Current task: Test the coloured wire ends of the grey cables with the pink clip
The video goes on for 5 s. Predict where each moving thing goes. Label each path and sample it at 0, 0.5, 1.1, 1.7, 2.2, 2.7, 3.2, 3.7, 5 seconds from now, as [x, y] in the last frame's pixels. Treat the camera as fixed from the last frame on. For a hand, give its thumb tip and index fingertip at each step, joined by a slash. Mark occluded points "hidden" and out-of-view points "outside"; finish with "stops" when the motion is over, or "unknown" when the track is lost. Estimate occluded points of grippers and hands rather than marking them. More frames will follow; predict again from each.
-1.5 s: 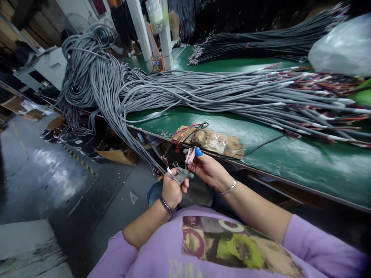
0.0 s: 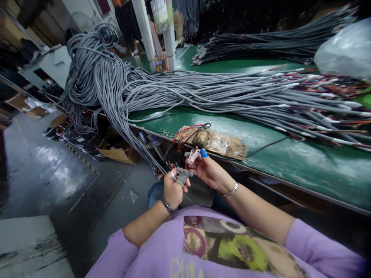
left hand: [187, 171]/[187, 177] [195, 179]/[191, 185] [188, 174]/[187, 181] [186, 173]/[186, 179] [188, 171]/[187, 178] [186, 173]/[186, 180] [185, 172]/[187, 178] stops
right hand: [200, 150]/[191, 157] [189, 173]/[190, 175] [190, 169]/[191, 173] [193, 166]/[194, 171] [191, 164]/[188, 165] [187, 170]/[192, 173] [200, 154]/[196, 163] [200, 149]/[191, 158] [199, 149]/[194, 159]

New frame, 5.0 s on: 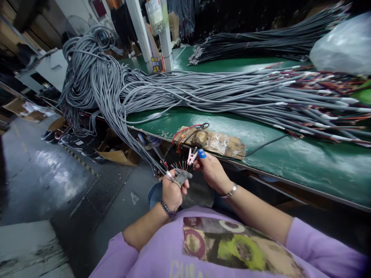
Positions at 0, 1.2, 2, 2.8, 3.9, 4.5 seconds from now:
bunch of grey cables with coloured wire ends: [177, 173] [175, 174] [176, 174] [176, 171] [169, 173] [184, 181]
left hand: [186, 171]/[187, 177] [182, 171]/[185, 176] [184, 172]/[185, 176] [182, 169]/[184, 174] [180, 170]/[184, 165] [193, 183]/[191, 181]
right hand: [197, 150]/[193, 160] [194, 150]/[189, 154] [198, 147]/[189, 155] [197, 149]/[189, 157] [198, 161]/[195, 164] [190, 176]/[191, 176]

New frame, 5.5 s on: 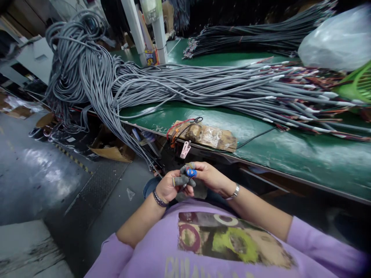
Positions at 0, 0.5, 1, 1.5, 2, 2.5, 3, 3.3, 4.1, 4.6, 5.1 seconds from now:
bunch of grey cables with coloured wire ends: [181, 176] [179, 173] [179, 170] [178, 170] [175, 169] [176, 166] stops
left hand: [188, 178]/[191, 182] [188, 174]/[185, 178] [185, 170]/[182, 175] [184, 170]/[181, 176] [179, 170]/[177, 176] [180, 168]/[176, 171] [184, 167]/[179, 170] stops
right hand: [188, 172]/[185, 174] [184, 170]/[187, 171] [184, 167]/[187, 168] [182, 166]/[186, 169] [193, 155]/[190, 164] [189, 146]/[185, 155] [190, 143]/[183, 148] [192, 140]/[183, 150] [189, 143]/[183, 149] [192, 140]/[184, 150] [192, 144]/[183, 152]

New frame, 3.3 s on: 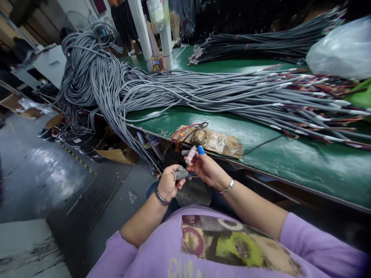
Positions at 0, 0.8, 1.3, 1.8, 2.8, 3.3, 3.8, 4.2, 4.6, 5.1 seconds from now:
left hand: [187, 173]/[183, 176] [187, 170]/[184, 176] [187, 171]/[184, 178] [186, 171]/[184, 176] [184, 171]/[183, 175] [185, 169]/[184, 173] [185, 171]/[184, 176] [196, 178]/[192, 181] [192, 173]/[189, 178] [196, 176]/[191, 180]
right hand: [198, 145]/[188, 155] [194, 148]/[188, 154] [198, 145]/[189, 155] [198, 149]/[188, 157] [194, 150]/[188, 156] [195, 147]/[186, 153] [200, 147]/[189, 157] [187, 174]/[191, 176] [195, 168]/[192, 169] [189, 171]/[193, 173]

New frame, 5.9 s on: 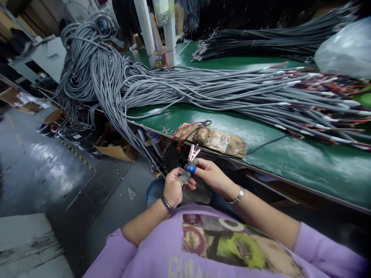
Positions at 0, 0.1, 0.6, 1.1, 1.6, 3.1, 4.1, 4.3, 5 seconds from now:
left hand: [190, 172]/[186, 175] [189, 172]/[186, 174] [188, 171]/[185, 174] [188, 169]/[185, 174] [190, 168]/[187, 173] [191, 173]/[187, 178] [200, 179]/[195, 180] [190, 172]/[188, 176] [187, 172]/[186, 176]
right hand: [188, 168]/[191, 170] [188, 168]/[191, 170] [192, 163]/[193, 168] [200, 148]/[194, 157] [198, 146]/[191, 152] [194, 160]/[192, 167] [190, 172]/[193, 174] [189, 168]/[194, 172] [188, 165]/[192, 168]

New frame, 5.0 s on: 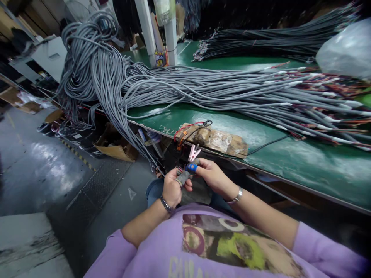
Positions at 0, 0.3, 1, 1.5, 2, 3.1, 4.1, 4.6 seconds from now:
right hand: [189, 165]/[193, 168] [192, 164]/[195, 169] [197, 152]/[192, 159] [199, 146]/[191, 151] [202, 145]/[192, 154] [199, 147]/[193, 153] [198, 148]/[192, 152] [192, 166]/[193, 168]

